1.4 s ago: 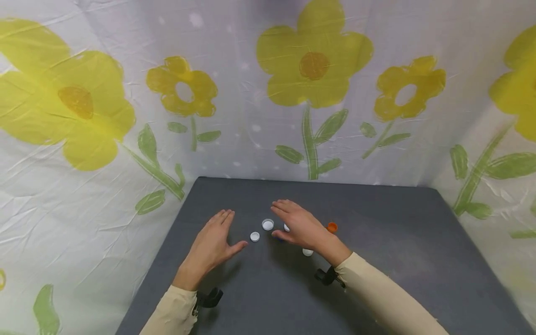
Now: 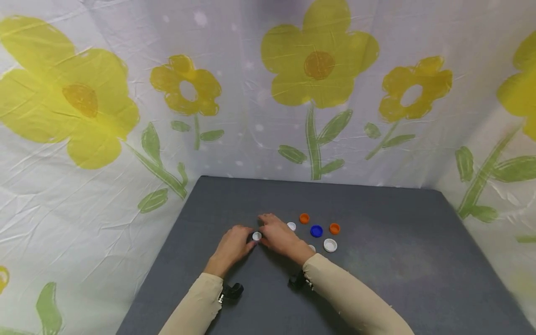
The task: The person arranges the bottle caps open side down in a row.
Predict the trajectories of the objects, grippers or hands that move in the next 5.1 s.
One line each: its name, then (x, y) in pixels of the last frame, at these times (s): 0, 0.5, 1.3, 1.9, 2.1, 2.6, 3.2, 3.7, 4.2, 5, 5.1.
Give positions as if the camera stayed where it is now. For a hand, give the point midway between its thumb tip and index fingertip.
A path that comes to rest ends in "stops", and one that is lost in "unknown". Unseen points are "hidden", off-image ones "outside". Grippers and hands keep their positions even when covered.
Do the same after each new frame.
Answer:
small white bottle cap with printed top: (256, 236) (257, 237) (265, 238) (272, 253) (276, 255) (279, 257) (277, 254) (277, 258) (274, 256) (261, 287) (259, 290)
left hand: (250, 239) (251, 238) (258, 239) (265, 253) (268, 254) (273, 257) (272, 255) (271, 257) (266, 256) (253, 287) (252, 290)
right hand: (256, 236) (255, 236) (262, 237) (270, 253) (272, 255) (275, 258) (277, 256) (275, 258) (270, 256) (258, 288) (258, 290)

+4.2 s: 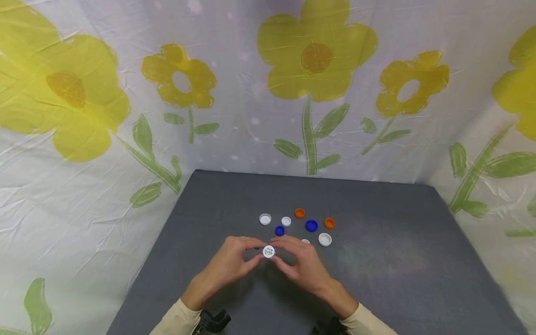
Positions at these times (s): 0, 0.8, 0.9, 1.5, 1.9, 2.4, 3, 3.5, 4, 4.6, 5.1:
small white bottle cap with printed top: (269, 251) (256, 282) (254, 285) (253, 294) stops
left hand: (261, 252) (248, 282) (247, 285) (243, 295) (242, 296) (242, 291) (249, 252) (263, 234) (266, 236) (269, 233) (269, 232)
right hand: (265, 252) (253, 283) (253, 286) (250, 292) (250, 296) (252, 292) (273, 251) (284, 232) (284, 230) stops

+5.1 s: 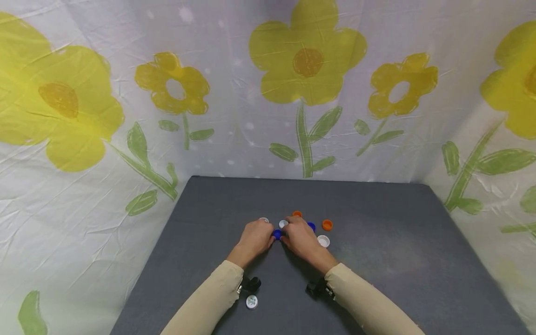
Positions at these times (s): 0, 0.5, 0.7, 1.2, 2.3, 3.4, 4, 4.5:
small blue bottle cap: (277, 234) (279, 234) (279, 234) (281, 238) (283, 254) (283, 255) (281, 267) (275, 288)
left hand: (267, 236) (267, 237) (268, 237) (272, 240) (274, 254) (275, 257) (273, 268) (265, 288)
right hand: (278, 236) (278, 234) (278, 234) (278, 238) (278, 254) (280, 256) (278, 268) (272, 288)

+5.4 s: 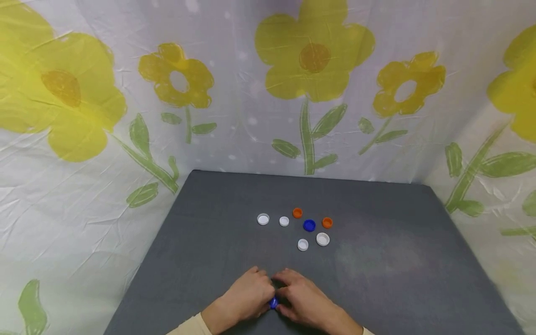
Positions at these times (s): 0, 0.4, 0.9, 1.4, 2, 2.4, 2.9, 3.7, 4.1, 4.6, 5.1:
medium white bottle cap: (302, 245) (302, 245) (302, 245) (302, 245) (302, 245) (303, 244) (302, 243) (299, 249) (298, 249) (295, 252) (292, 249)
left hand: (264, 300) (262, 288) (277, 254) (287, 241) (290, 246) (293, 245) (292, 244) (289, 250) (288, 249) (286, 251) (284, 252)
right hand: (270, 301) (279, 283) (298, 246) (304, 241) (303, 243) (301, 244) (300, 242) (295, 250) stops

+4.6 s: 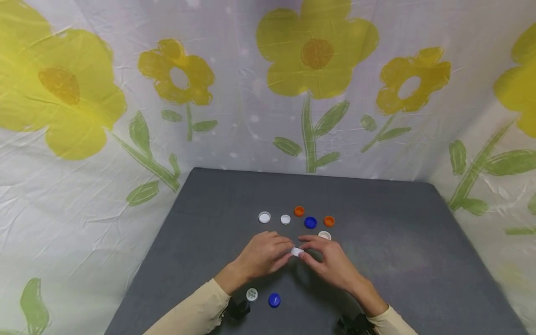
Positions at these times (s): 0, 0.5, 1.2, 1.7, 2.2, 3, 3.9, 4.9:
medium white bottle cap: (296, 251) (293, 248) (297, 253) (299, 280) (297, 297) (296, 302) stops
left hand: (288, 250) (285, 251) (289, 253) (290, 280) (286, 297) (286, 300) (301, 245) (313, 239)
right hand: (294, 251) (293, 249) (294, 254) (296, 281) (293, 298) (294, 299) (322, 242) (324, 236)

